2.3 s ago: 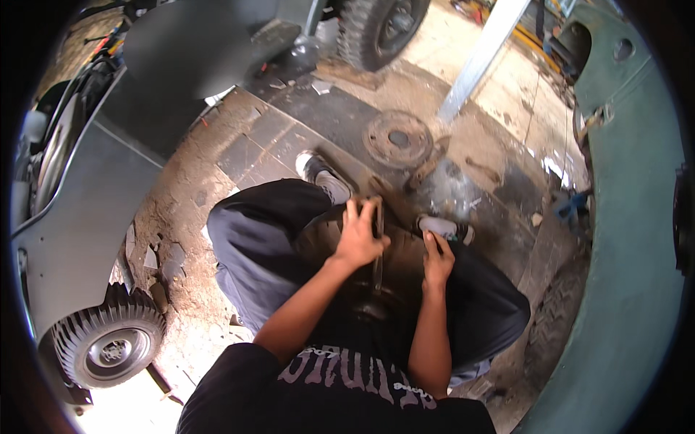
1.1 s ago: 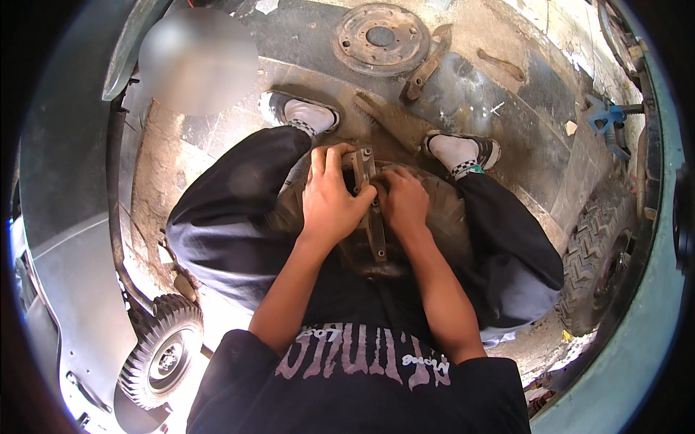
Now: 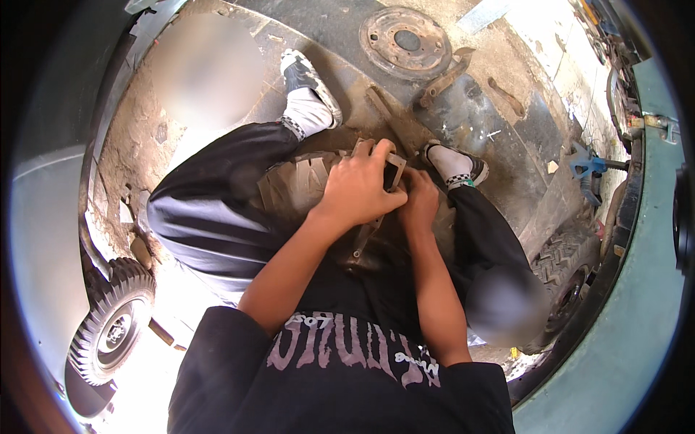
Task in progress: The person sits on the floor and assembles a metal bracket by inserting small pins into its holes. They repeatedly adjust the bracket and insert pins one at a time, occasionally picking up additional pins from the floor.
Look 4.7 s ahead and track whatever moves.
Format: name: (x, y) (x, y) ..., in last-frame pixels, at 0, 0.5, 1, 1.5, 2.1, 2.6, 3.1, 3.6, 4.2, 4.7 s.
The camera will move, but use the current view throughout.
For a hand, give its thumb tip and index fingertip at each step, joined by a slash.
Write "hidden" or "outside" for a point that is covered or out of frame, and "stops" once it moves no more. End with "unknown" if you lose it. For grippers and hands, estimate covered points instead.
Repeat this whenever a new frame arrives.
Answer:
left hand: (395, 195)/(384, 148) (394, 189)/(381, 142) (398, 174)/(384, 133) (390, 182)/(381, 145) stops
right hand: (396, 178)/(399, 172) (394, 181)/(398, 177) (395, 171)/(399, 169) (389, 181)/(394, 179) (386, 177)/(392, 174) (386, 174)/(393, 174) (401, 174)/(406, 172) (391, 179)/(398, 168) (380, 195)/(383, 172) (382, 194)/(382, 166)

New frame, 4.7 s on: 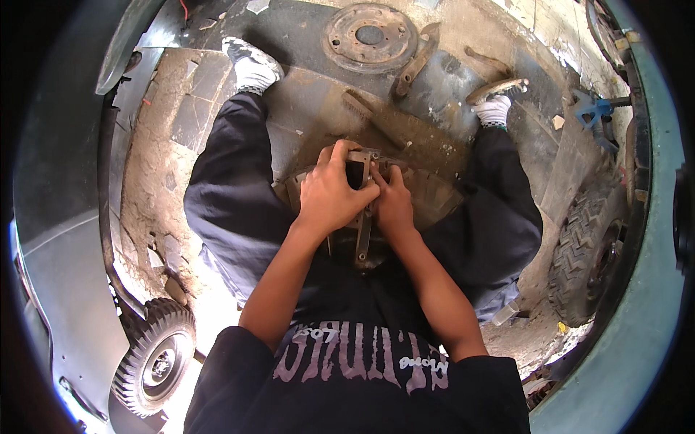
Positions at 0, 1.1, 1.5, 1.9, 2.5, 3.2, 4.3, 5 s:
metal bracket housing: (357, 216) (355, 215) (354, 217) (357, 213) (354, 195) (354, 213) stops
folded piece of sandpaper: hidden hidden hidden hidden (405, 197) (370, 203) hidden (371, 195)
left hand: (372, 184)/(355, 149) (371, 172)/(352, 146) (375, 173)/(355, 145) (378, 173)/(357, 142) (361, 153)/(330, 135) (360, 167)/(333, 146) stops
right hand: (377, 193)/(371, 166) (381, 202)/(369, 181) (380, 209)/(372, 189) (386, 209)/(375, 190) (392, 194)/(393, 184) (370, 211)/(367, 197) (367, 216)/(368, 192) (370, 201)/(370, 191)

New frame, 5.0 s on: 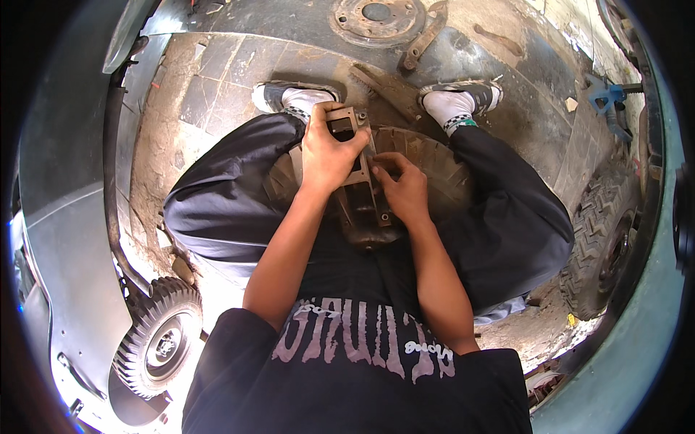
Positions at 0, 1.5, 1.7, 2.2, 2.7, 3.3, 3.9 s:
metal bracket housing: (358, 175) (355, 176) (357, 176) (356, 179) (351, 177) (356, 177) (356, 154)
folded piece of sandpaper: (377, 165) (377, 171) (379, 168) (378, 166) (377, 168) (377, 172) (373, 184)
left hand: (366, 130)/(339, 111) (364, 123)/(337, 114) (362, 120)/(339, 112) (360, 123)/(316, 99) (363, 111)/(350, 104) (362, 115)/(349, 105) (353, 123)/(337, 100)
right hand: (375, 171)/(376, 162) (375, 174)/(376, 167) (378, 167)/(381, 158) (377, 168)/(377, 157) (369, 150)/(370, 134) (380, 180)/(375, 160) (375, 194)/(374, 175)

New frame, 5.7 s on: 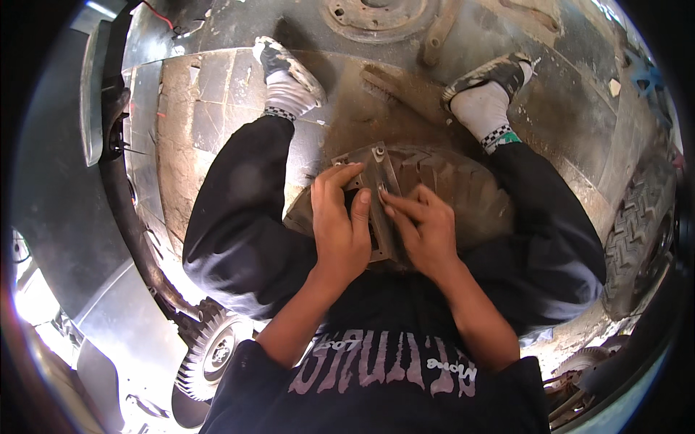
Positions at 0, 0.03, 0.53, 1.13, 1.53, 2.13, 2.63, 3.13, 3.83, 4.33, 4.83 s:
metal bracket housing: (374, 212) (376, 213) (377, 213) (378, 215) (374, 216) (371, 213) (370, 214) (375, 212) (387, 229) (387, 224) (388, 230)
folded piece of sandpaper: (387, 206) (389, 208) (384, 190) (378, 171) (374, 167) (373, 190) (369, 177) (386, 215) (397, 225) (405, 232) (402, 241)
left hand: (369, 191)/(358, 166) (368, 190)/(358, 166) (369, 190)/(356, 165) (365, 187)/(356, 163) (357, 188)/(347, 164) (354, 184)/(346, 163) (355, 180)/(346, 160) (358, 176)/(349, 158) (379, 170)/(363, 149) stops
right hand: (391, 204)/(385, 186) (392, 210)/(386, 192) (388, 191)/(386, 177) (381, 174)/(379, 165) (376, 174)/(372, 158) (380, 194)/(375, 177) (378, 191)/(373, 169) (389, 223)/(384, 203) (395, 209)/(390, 189) (407, 239)/(402, 223) (402, 242)/(399, 225)

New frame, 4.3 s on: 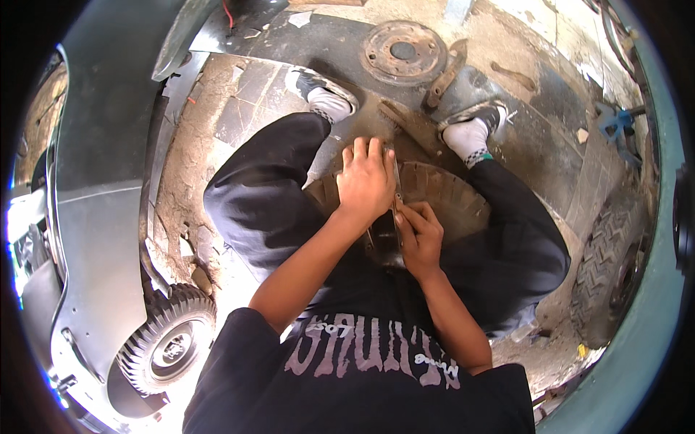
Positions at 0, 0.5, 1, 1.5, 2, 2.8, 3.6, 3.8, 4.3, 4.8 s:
folded piece of sandpaper: (397, 214) (395, 220) (397, 234) (393, 239) (393, 245) (391, 212) (386, 194) (385, 211) (387, 209) (389, 189)
left hand: (389, 157)/(378, 146) (388, 157)/(376, 145) (387, 157)/(377, 146) (385, 157)/(374, 146) (388, 159)/(371, 148) (385, 157)/(366, 145) (382, 160)/(364, 148) (379, 162)/(361, 151) (382, 161)/(364, 150) (385, 163)/(367, 150)
right hand: (399, 220)/(396, 206) (395, 221)/(394, 207) (396, 233)/(395, 222) (394, 244)/(394, 233) (394, 250)/(393, 239) (397, 216)/(395, 205) (389, 202)/(386, 191) (387, 213)/(385, 202) (389, 214)/(387, 203) (391, 201)/(389, 190)

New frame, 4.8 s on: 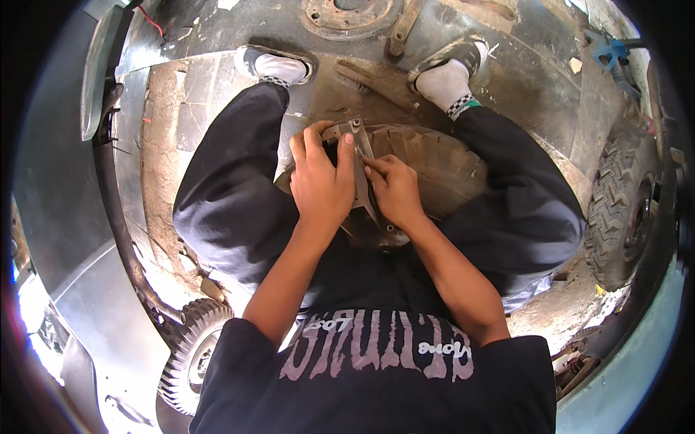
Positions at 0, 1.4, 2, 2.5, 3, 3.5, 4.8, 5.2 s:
metal bracket housing: (359, 184) (336, 198) stops
folded piece of sandpaper: (365, 164) (406, 142) (404, 138) (408, 129) (409, 129) (410, 123) (430, 135) (440, 135)
left hand: (350, 141)/(326, 129) (389, 139)/(384, 114) (393, 153)/(389, 136) (404, 148)/(389, 136) (404, 152)/(400, 109) (401, 149)/(397, 101) (404, 159)/(414, 118) (407, 151)/(413, 133)
right hand: (370, 178)/(365, 164) (416, 139)/(418, 122) (417, 138)/(422, 133) (424, 139)/(432, 132) (421, 139)/(427, 124) (418, 139)/(426, 126) (423, 138)/(433, 131) (431, 138)/(441, 129)

